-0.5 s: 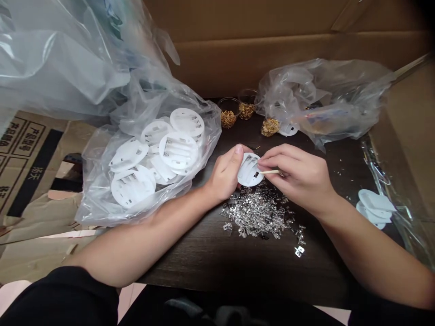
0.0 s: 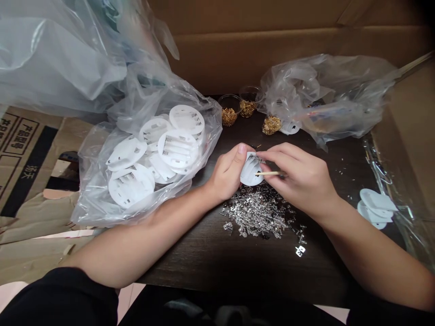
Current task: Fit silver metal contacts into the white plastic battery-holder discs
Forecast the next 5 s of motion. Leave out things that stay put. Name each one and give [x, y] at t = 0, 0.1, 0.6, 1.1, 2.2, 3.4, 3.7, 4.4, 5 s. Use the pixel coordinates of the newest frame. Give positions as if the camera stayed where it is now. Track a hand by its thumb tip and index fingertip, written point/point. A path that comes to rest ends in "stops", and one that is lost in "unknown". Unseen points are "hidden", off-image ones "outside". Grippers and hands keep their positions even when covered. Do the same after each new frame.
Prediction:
thin wooden stick: [271, 173] [271, 172] [271, 168] [278, 165] [282, 167] [315, 118] [316, 127] [326, 127] [301, 140]
right hand: [266, 166]/[257, 158] [265, 166]/[256, 157] [264, 164]/[256, 157] [270, 162]/[261, 156] [265, 163]/[262, 161] [322, 79]/[292, 143] [326, 96]/[289, 146] [344, 86]/[298, 148] [278, 111]/[273, 154]

